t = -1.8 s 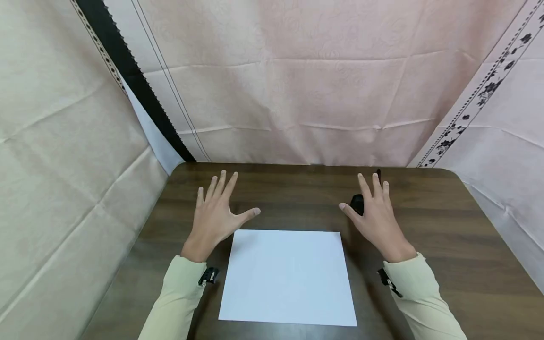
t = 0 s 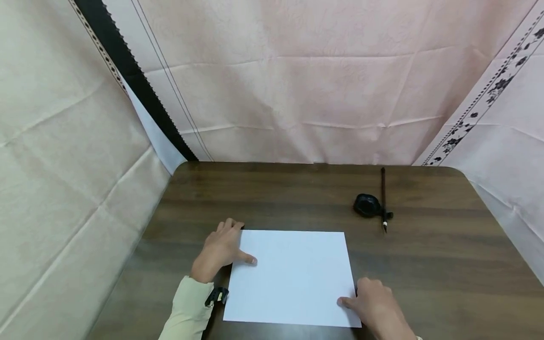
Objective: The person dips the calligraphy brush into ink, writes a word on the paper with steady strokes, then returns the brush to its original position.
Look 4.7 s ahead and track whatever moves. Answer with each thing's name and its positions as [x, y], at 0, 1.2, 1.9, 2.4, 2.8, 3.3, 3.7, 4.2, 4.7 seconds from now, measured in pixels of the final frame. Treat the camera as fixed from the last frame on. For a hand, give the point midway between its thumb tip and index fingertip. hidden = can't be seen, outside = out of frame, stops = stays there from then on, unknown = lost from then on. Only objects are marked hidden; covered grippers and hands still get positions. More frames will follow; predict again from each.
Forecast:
white sheet of paper: [292, 276] [291, 275] [302, 263] [302, 241] [299, 228] [303, 231] stops
left hand: [247, 243] [248, 247] [262, 235] [280, 245] [302, 269] [309, 272] [297, 262] [259, 236] [254, 241]
right hand: [345, 304] [347, 303] [356, 286] [351, 265] [347, 250] [351, 235] [379, 178] [400, 142] [395, 160]

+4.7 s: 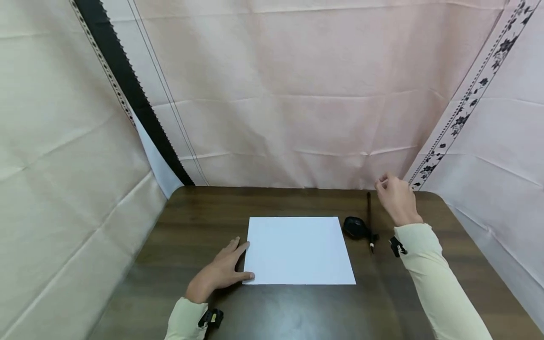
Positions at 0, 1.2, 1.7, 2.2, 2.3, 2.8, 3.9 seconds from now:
dark wooden calligraphy brush: [370, 222] [370, 222] [370, 222] [369, 224] [370, 225] [384, 193] [403, 201]
right hand: [377, 181] [372, 216] [370, 223] [369, 227] [369, 226] [377, 197] [389, 200]

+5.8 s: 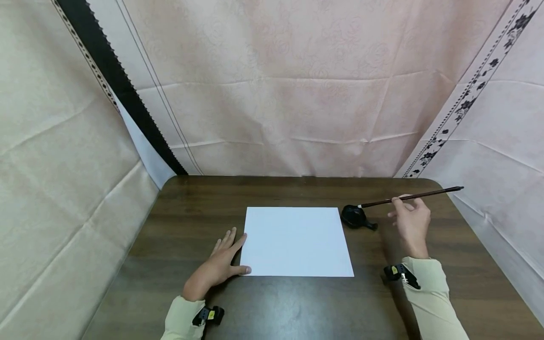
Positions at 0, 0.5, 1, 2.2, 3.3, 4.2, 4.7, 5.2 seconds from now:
dark wooden calligraphy brush: [409, 196] [405, 199] [411, 197] [399, 159] [307, 140] [287, 159] [277, 171] [273, 186]
right hand: [395, 197] [392, 200] [401, 196] [390, 165] [299, 152] [279, 169] [270, 181] [267, 193]

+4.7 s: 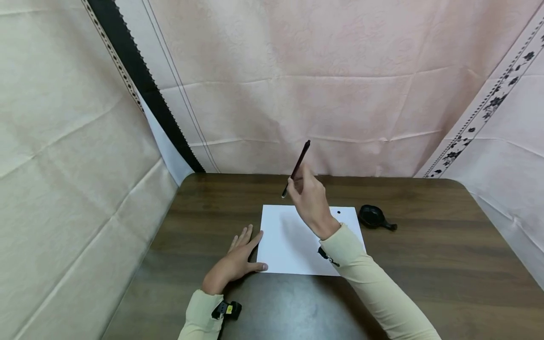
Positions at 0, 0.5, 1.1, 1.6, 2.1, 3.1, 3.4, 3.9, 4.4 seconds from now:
dark wooden calligraphy brush: [296, 169] [290, 184] [286, 190] [285, 196] [282, 200] [287, 193] [289, 196] [289, 196] [292, 186]
right hand: [288, 180] [284, 192] [280, 195] [279, 200] [277, 207] [280, 198] [282, 202] [283, 204] [285, 197]

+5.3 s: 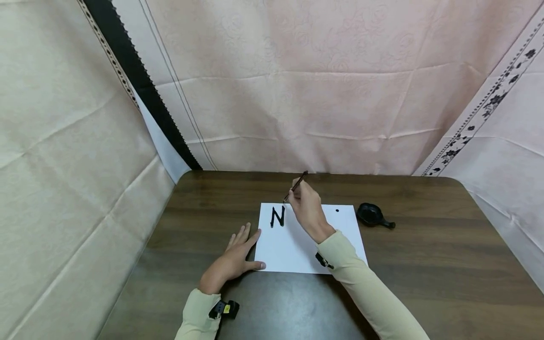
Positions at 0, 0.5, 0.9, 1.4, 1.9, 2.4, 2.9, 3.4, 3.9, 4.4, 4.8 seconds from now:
dark wooden calligraphy brush: [295, 187] [301, 191] [302, 193] [304, 196] [303, 198] [308, 195] [317, 189] [321, 190] [325, 190] [368, 170] [389, 167]
right hand: [288, 190] [292, 192] [294, 195] [296, 201] [296, 206] [300, 203] [308, 196] [312, 194] [316, 192] [352, 169] [377, 171]

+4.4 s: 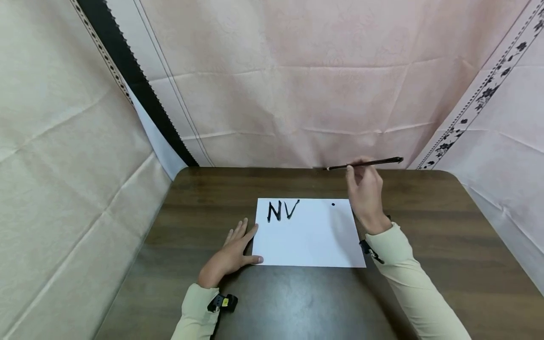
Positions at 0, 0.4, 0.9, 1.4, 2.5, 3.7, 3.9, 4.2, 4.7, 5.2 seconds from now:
dark wooden calligraphy brush: [363, 164] [384, 161] [392, 174] [387, 179] [392, 173] [360, 158] [355, 161] [346, 171] [336, 180] [332, 185]
right hand: [347, 164] [372, 165] [382, 179] [379, 185] [382, 176] [343, 161] [339, 164] [332, 173] [324, 182] [321, 187]

